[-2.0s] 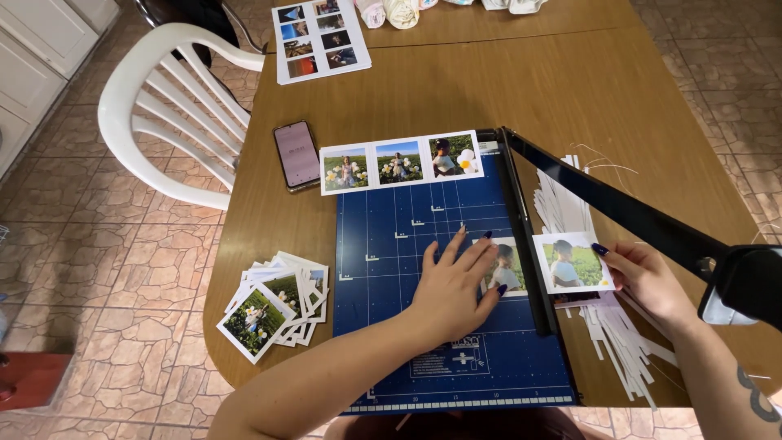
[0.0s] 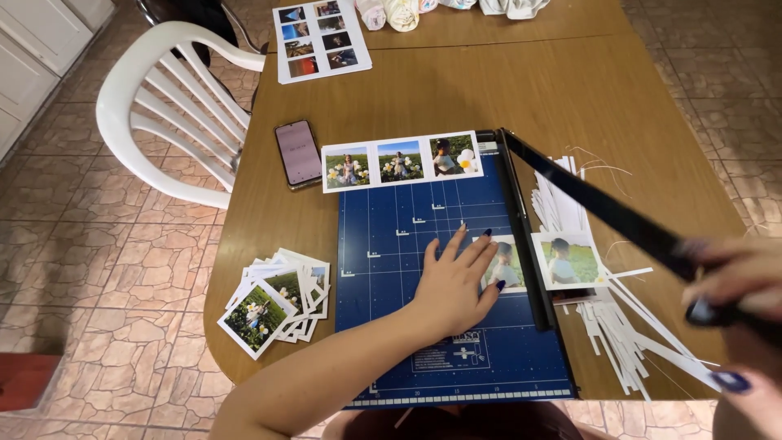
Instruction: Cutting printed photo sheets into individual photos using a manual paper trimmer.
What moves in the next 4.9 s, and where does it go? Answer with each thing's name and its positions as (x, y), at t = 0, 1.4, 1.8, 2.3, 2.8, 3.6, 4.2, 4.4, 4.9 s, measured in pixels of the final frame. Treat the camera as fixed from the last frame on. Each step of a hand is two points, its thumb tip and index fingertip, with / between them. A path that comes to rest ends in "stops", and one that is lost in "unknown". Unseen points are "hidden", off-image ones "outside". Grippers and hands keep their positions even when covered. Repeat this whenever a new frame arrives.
black paper trimmer blade arm: (635, 229) (550, 285) (550, 284) (568, 282) (634, 217) (643, 220) stops
photo of a child in a field with a yellow flower: (569, 260) (570, 268) (568, 271) (563, 272) (563, 276) (565, 276) (562, 269) stops
right hand: (726, 378)/(727, 323) (573, 420)/outside (570, 427)/outside (593, 430)/outside (719, 254)/(741, 310) (655, 247)/(657, 223) (544, 262)/(541, 253) (547, 265)/(544, 255) (548, 267)/(545, 258)

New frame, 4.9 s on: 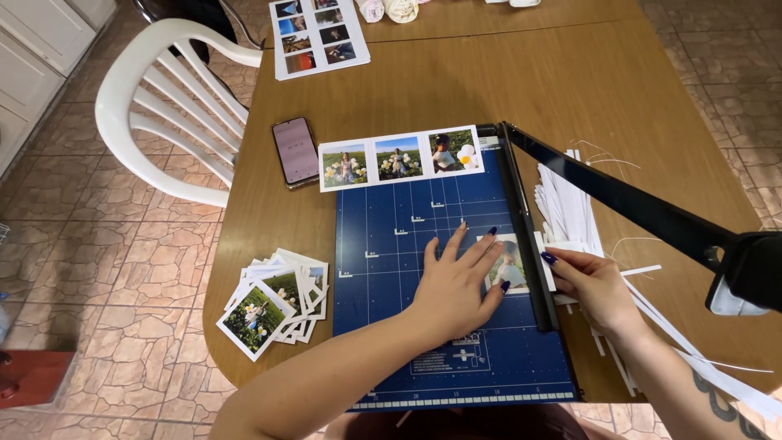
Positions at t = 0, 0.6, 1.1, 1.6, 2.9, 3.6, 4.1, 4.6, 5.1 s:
black paper trimmer blade arm: (650, 214) (650, 214) (650, 214) (650, 214) (650, 214) (651, 211) (572, 279) (556, 274) (552, 274)
right hand: (551, 263)/(548, 253) (550, 262)/(546, 251) (550, 261)/(547, 250) (548, 261)/(545, 250) (550, 263)/(547, 252) (739, 268)/(769, 213) outside outside outside

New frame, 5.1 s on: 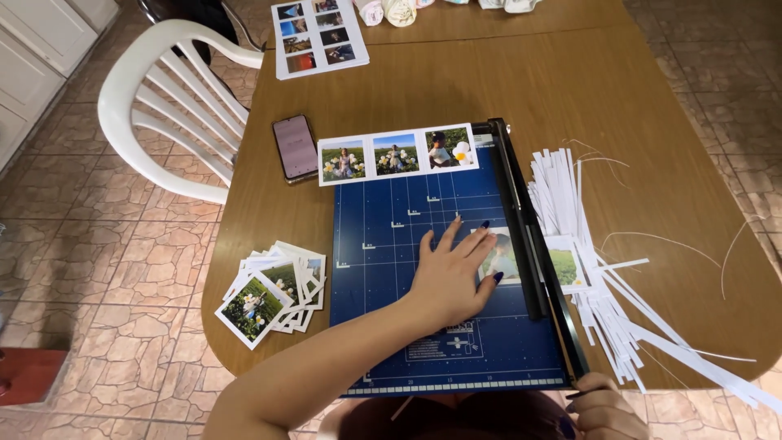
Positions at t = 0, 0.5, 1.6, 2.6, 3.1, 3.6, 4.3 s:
black paper trimmer blade arm: (545, 266) (543, 268) (639, 194) (636, 184) stops
photo of a child in a green field: (496, 257) (499, 258) (454, 263) (450, 205) (456, 216) (446, 214) (442, 210)
left hand: (496, 277)/(494, 235) (498, 277)/(495, 235) (453, 273)/(452, 242) (442, 215)/(439, 197) (440, 224)/(443, 224) (428, 218)/(435, 215) (421, 216)/(424, 213)
right hand: (564, 430)/outside (566, 432)/outside (713, 274)/(753, 191) (482, 222)/(483, 211) (452, 266)/(452, 209) (475, 241)/(477, 185) (474, 248)/(477, 181)

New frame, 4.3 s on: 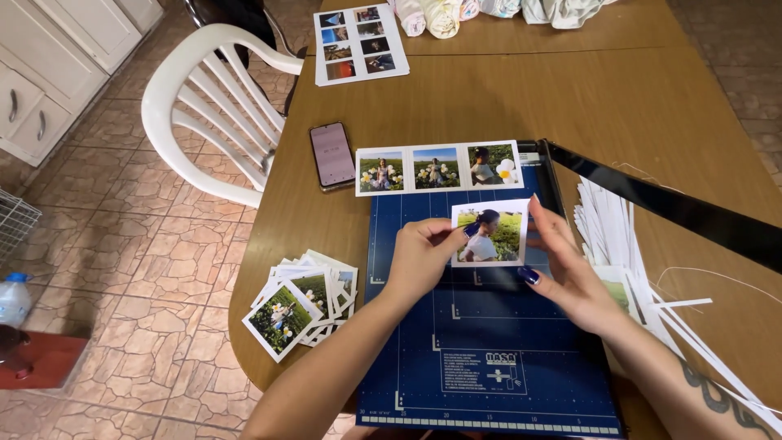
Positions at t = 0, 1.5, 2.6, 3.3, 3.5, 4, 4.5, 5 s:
photo of a child in a green field: (490, 233) (487, 211) (299, 305) (311, 310) stops
photo of a child in a field with a yellow flower: (607, 293) (607, 293) (609, 303) (617, 291) (639, 253) (676, 233) (669, 236) (610, 302)
photo of people with a horse: hidden hidden hidden hidden (639, 275) (669, 271) (638, 278) (485, 238)
left hand: (460, 236)/(463, 232) (459, 227)/(458, 214) (284, 308)/(263, 296) (325, 287)/(299, 263) (368, 289)/(355, 261) (526, 295)/(523, 271) (610, 289)/(609, 278) (462, 257)/(466, 262)
right hand: (522, 275)/(530, 205) (571, 307)/(492, 236) (628, 282)/(630, 266) (642, 281)/(663, 266) (687, 275)/(713, 260) (731, 263)/(740, 254) (708, 255)/(705, 255) (650, 292)/(639, 288)

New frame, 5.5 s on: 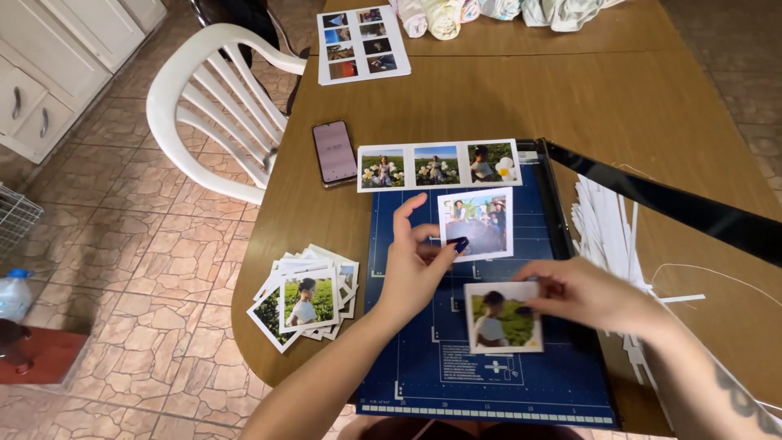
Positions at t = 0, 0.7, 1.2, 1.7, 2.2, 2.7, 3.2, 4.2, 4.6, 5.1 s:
photo of a child in a field with a yellow flower: (503, 317) (489, 311) (489, 311) (489, 311) (489, 311) (489, 311) (489, 311) (489, 311) (489, 311) (401, 272)
photo of people with a horse: (477, 225) (487, 236) (495, 238) (485, 238) (475, 234) (452, 211) (460, 218) (309, 295) stops
left hand: (452, 247)/(427, 200) (470, 255)/(473, 238) (462, 255)/(478, 246) (456, 252)/(468, 240) (449, 244)/(455, 237) (427, 226)/(437, 226) (434, 236)/(445, 243) (292, 288)/(256, 267) (435, 288)/(396, 243) (390, 268)/(358, 256)
right hand: (530, 304)/(516, 294) (524, 249)/(547, 225) (466, 320)/(467, 263) (517, 258)/(532, 198) (522, 272)/(511, 218) (494, 305)/(464, 265) (536, 294)/(490, 228) (554, 258)/(523, 225) (560, 257)/(532, 225) (551, 258)/(525, 234)

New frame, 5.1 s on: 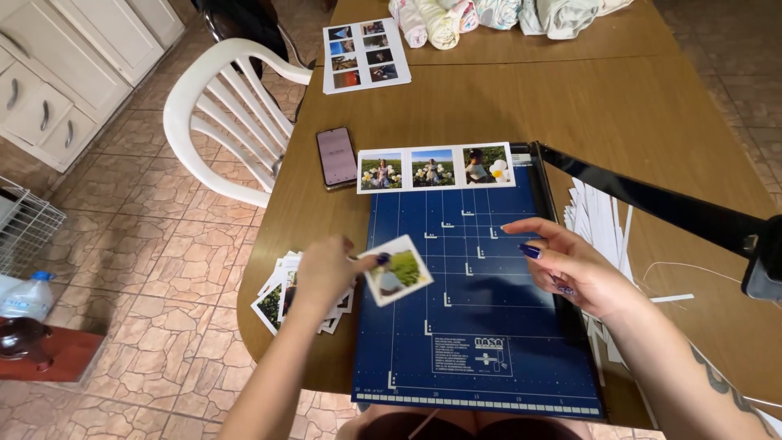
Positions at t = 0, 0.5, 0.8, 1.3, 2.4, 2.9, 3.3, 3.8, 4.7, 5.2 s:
photo of a child in a field with a yellow flower: (396, 270) (469, 246) (485, 233) (497, 230) (470, 216) (454, 196) (458, 200) (457, 196) (306, 290) (309, 292)
left hand: (385, 265)/(355, 255) (451, 235)/(441, 228) (467, 233)/(462, 229) (464, 239)/(471, 241) (448, 221)/(444, 224) (435, 206)/(432, 212) (434, 212)/(432, 221) (432, 212)/(430, 223) (294, 279)/(275, 283) (328, 237)/(307, 231)
right hand: (533, 253)/(510, 231) (497, 264)/(492, 251) (504, 246)/(503, 244) (477, 294)/(476, 247) (519, 259)/(512, 207) (509, 267)/(494, 209) (480, 296)/(460, 236) (477, 343)/(430, 293) (474, 345)/(429, 318) (479, 343)/(433, 319)

